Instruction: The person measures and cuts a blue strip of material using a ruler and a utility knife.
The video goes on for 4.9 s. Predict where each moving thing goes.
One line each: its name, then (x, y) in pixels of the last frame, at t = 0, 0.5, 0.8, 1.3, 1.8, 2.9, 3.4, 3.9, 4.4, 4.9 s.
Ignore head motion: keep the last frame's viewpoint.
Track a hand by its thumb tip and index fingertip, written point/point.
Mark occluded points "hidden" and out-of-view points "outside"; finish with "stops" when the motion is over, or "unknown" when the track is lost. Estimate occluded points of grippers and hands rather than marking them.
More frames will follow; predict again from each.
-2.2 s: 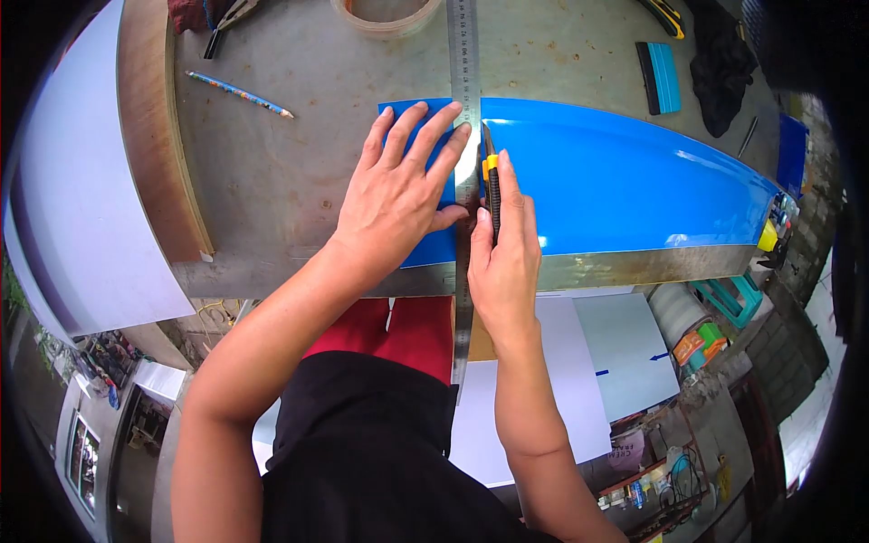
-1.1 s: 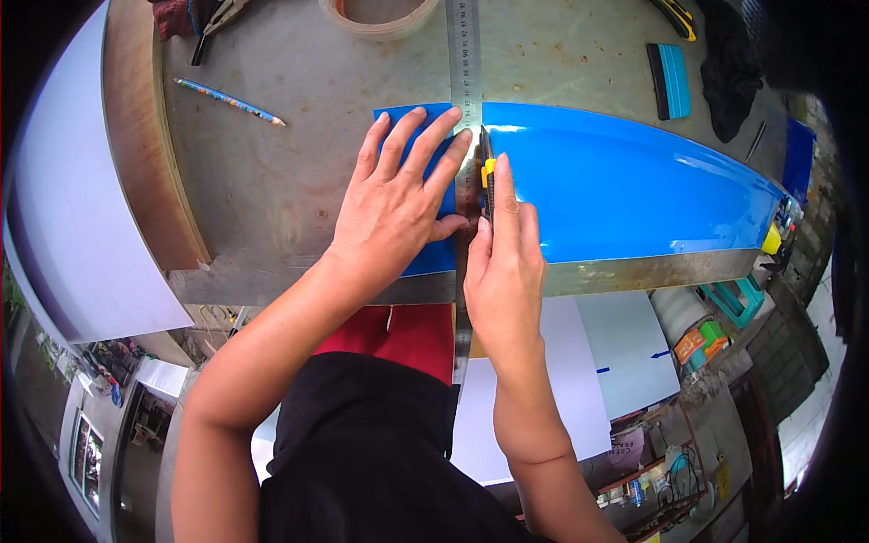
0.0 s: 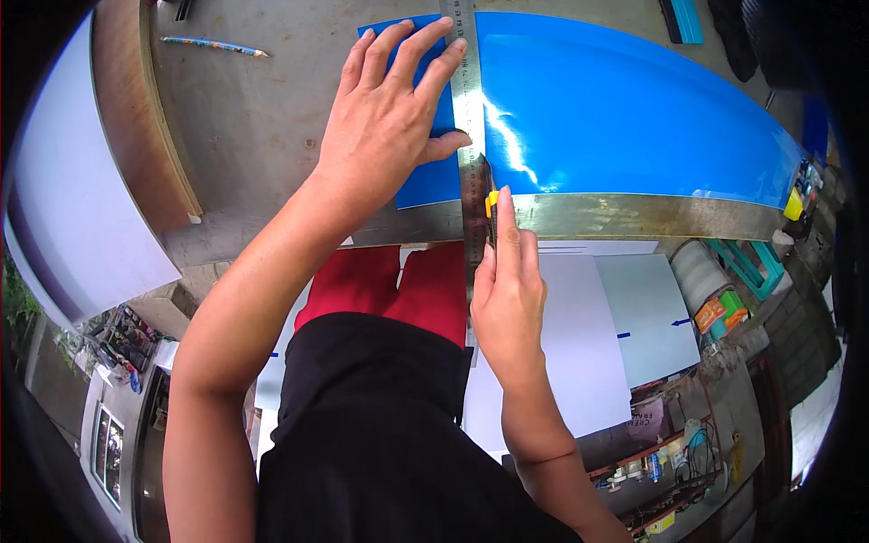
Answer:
yellow and black utility knife: (492, 209) (492, 220) (492, 222) (495, 224) (511, 293) (750, 374) (589, 374) (627, 346) (670, 251) (639, 242)
long steel ruler: (471, 129) (471, 127) (469, 127) (471, 127) (467, 119) outside outside stops
glossy blue vinyl strip: (604, 111) (604, 110) (603, 108) (605, 110) (649, 119) (688, 138) (688, 138) (720, 153) (731, 349) (645, 420)
left hand: (464, 141)/(465, 48) (463, 141)/(467, 49) (462, 140)/(465, 49) (461, 141)/(465, 48) (459, 136)/(466, 43) outside outside (577, 87)/(571, 39) outside outside/(179, 539)
right hand: (487, 256)/(509, 191) (494, 264)/(509, 203) (493, 265)/(510, 205) (493, 266)/(510, 210) (483, 305)/(494, 297) (718, 391)/(761, 378) (575, 379)/(583, 376) (614, 347)/(615, 342) (697, 247)/(670, 214) (658, 223)/(647, 213)

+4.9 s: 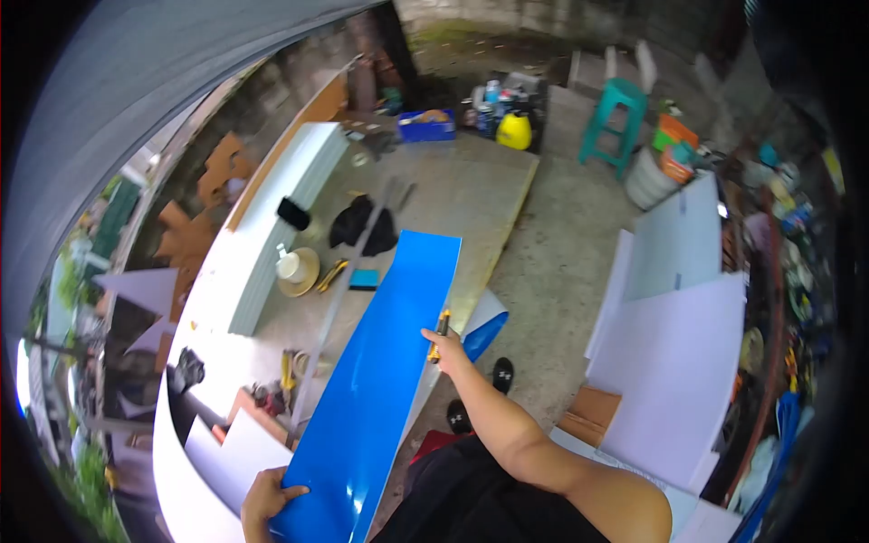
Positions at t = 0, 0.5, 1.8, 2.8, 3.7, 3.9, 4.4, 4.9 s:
yellow and black utility knife: (440, 334) (769, 337) hidden (766, 481) (549, 331) (517, 318) (507, 310) (614, 327)
glossy blue vinyl strip: (373, 373) (680, 228) hidden hidden hidden hidden hidden hidden
blue vinyl strip with white backing: (483, 324) (483, 324) (483, 324) (483, 324) (483, 324) (483, 324) (483, 301) (571, 295)
left hand: (309, 495)/(305, 484) (383, 314)/(381, 284) unknown
right hand: (420, 329)/(428, 328) (756, 318)/(767, 303) unknown

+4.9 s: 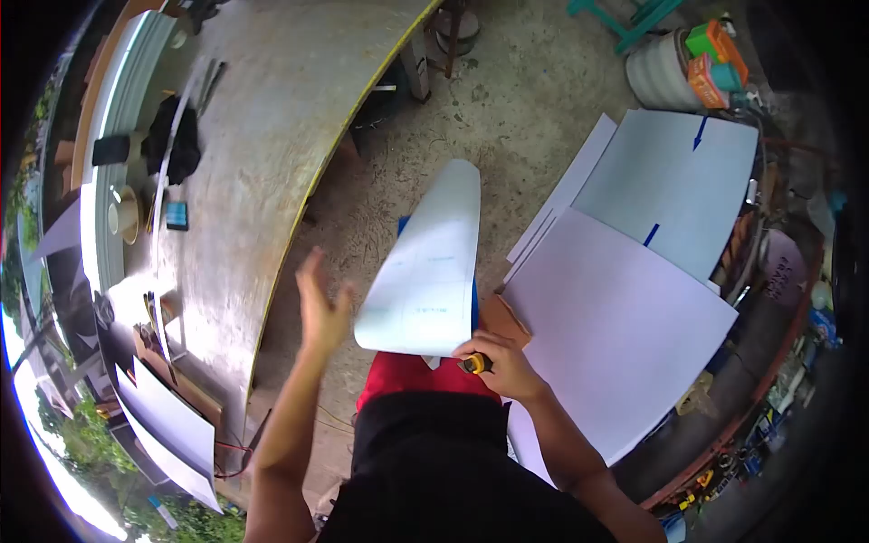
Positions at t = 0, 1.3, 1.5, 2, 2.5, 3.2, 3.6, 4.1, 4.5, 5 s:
yellow and black utility knife: (475, 364) outside outside outside outside outside hidden hidden (316, 108) (349, 110)
blue vinyl strip with white backing: (428, 271) outside (311, 503) (250, 491) (200, 524) (132, 513) (104, 428) (129, 352) (212, 273) (218, 293)
left hand: (350, 284)/(317, 252) (310, 403)/(321, 381) (342, 472)/(322, 432) (309, 485)/(311, 472) unknown
right hand: (472, 363)/(460, 353) outside outside (180, 528)/(158, 498) (161, 444)/(153, 411) unknown

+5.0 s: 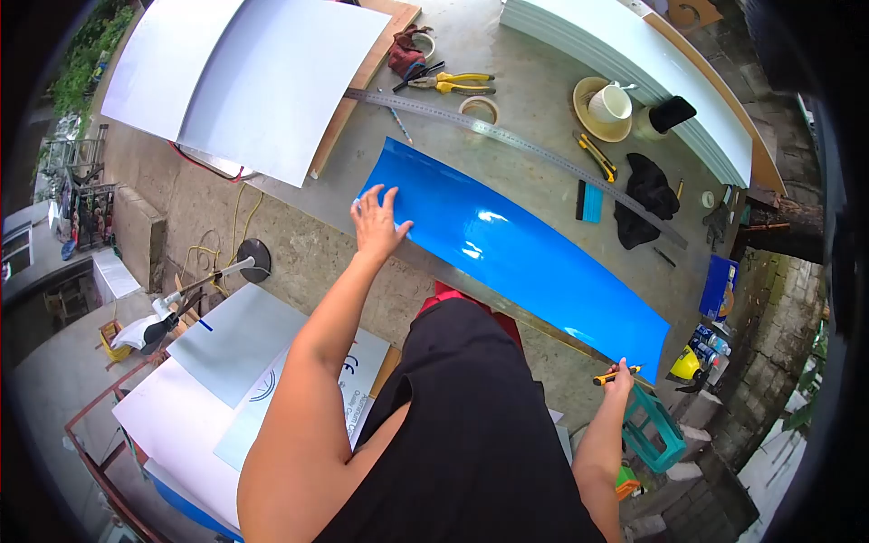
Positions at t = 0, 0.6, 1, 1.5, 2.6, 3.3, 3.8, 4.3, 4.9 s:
yellow and black utility knife: (615, 375) (606, 381) (618, 354) (634, 316) (594, 180) (626, 309) (602, 288) (610, 284) (674, 329)
long steel ruler: (538, 151) (538, 151) (538, 151) (538, 151) (550, 159) (563, 267) (565, 265) (578, 266) (588, 272)
blue vinyl strip with white backing: (516, 254) (515, 253) (522, 257) (544, 270) (531, 260) (541, 276) (534, 277) (525, 276) (526, 279)
left hand: (408, 224)/(394, 190) (372, 211)/(354, 207) (369, 212)/(371, 208) (393, 232)/(380, 211) (476, 257)/(457, 240) (533, 260)/(496, 240) (524, 285)/(523, 249) (541, 293)/(541, 263) (581, 298)/(587, 265)
right hand: (625, 356)/(620, 364) (615, 362)/(612, 366) (617, 339)/(615, 339) (626, 317)/(630, 310) (593, 191)/(593, 174) (625, 321)/(630, 301) (599, 293)/(603, 280) (614, 282)/(613, 275) (667, 331)/(676, 322)

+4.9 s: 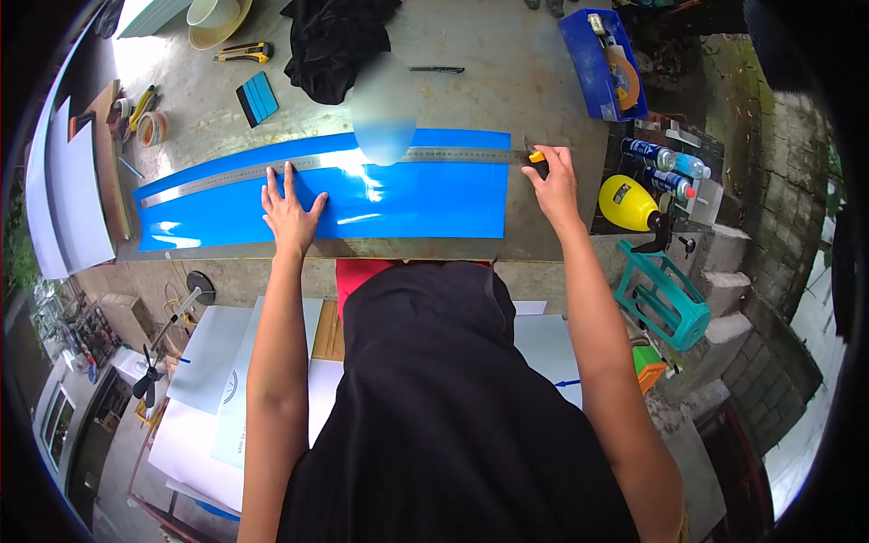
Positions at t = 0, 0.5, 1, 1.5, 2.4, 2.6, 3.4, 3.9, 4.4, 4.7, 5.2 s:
yellow and black utility knife: (538, 162) (536, 162) (538, 156) (541, 148) (543, 146) (544, 146) (559, 138) (575, 152) stops
long steel ruler: (326, 160) (330, 167) (325, 160) (330, 149) (327, 151) (328, 151) (301, 152) (289, 150) (287, 158) stops
left hand: (324, 197)/(288, 162) (324, 199)/(288, 165) (325, 198)/(289, 160) (325, 190)/(288, 152) (325, 191)/(285, 151) (325, 191)/(285, 151) (218, 183)/(189, 179) (220, 178)/(198, 168) stops
right hand: (525, 170)/(535, 150) (525, 171)/(537, 154) (526, 162)/(537, 148) (526, 154)/(538, 139) (526, 154)/(537, 139) (526, 154)/(537, 139) (543, 143)/(551, 140) (556, 144)/(564, 140) stops

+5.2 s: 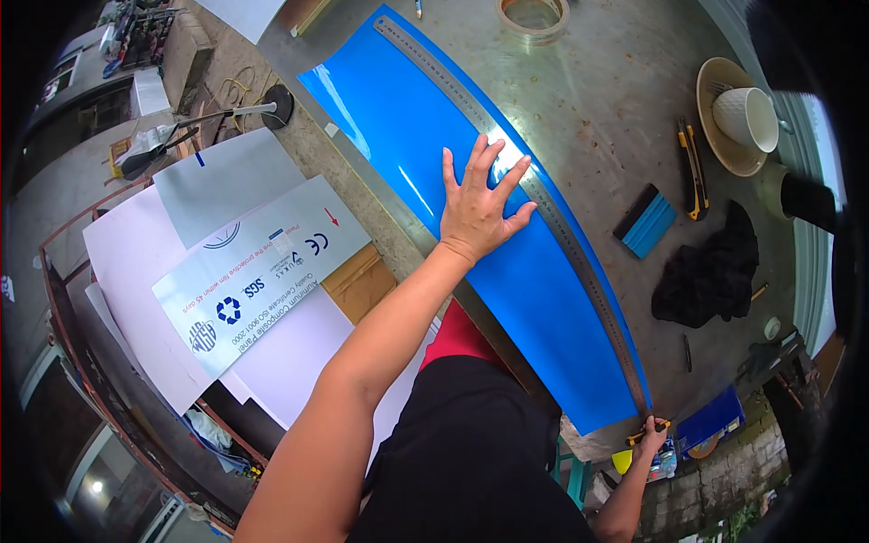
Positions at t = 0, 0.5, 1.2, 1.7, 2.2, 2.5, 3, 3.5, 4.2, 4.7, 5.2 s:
long steel ruler: (530, 179) (531, 177) (546, 197) (599, 296) (614, 326) (593, 297) (611, 320) (601, 300) (539, 185) (536, 173) (530, 177)
left hand: (530, 207)/(529, 162) (531, 206)/(530, 161) (532, 206)/(530, 164) (524, 195)/(531, 161) (522, 190)/(527, 153) unknown

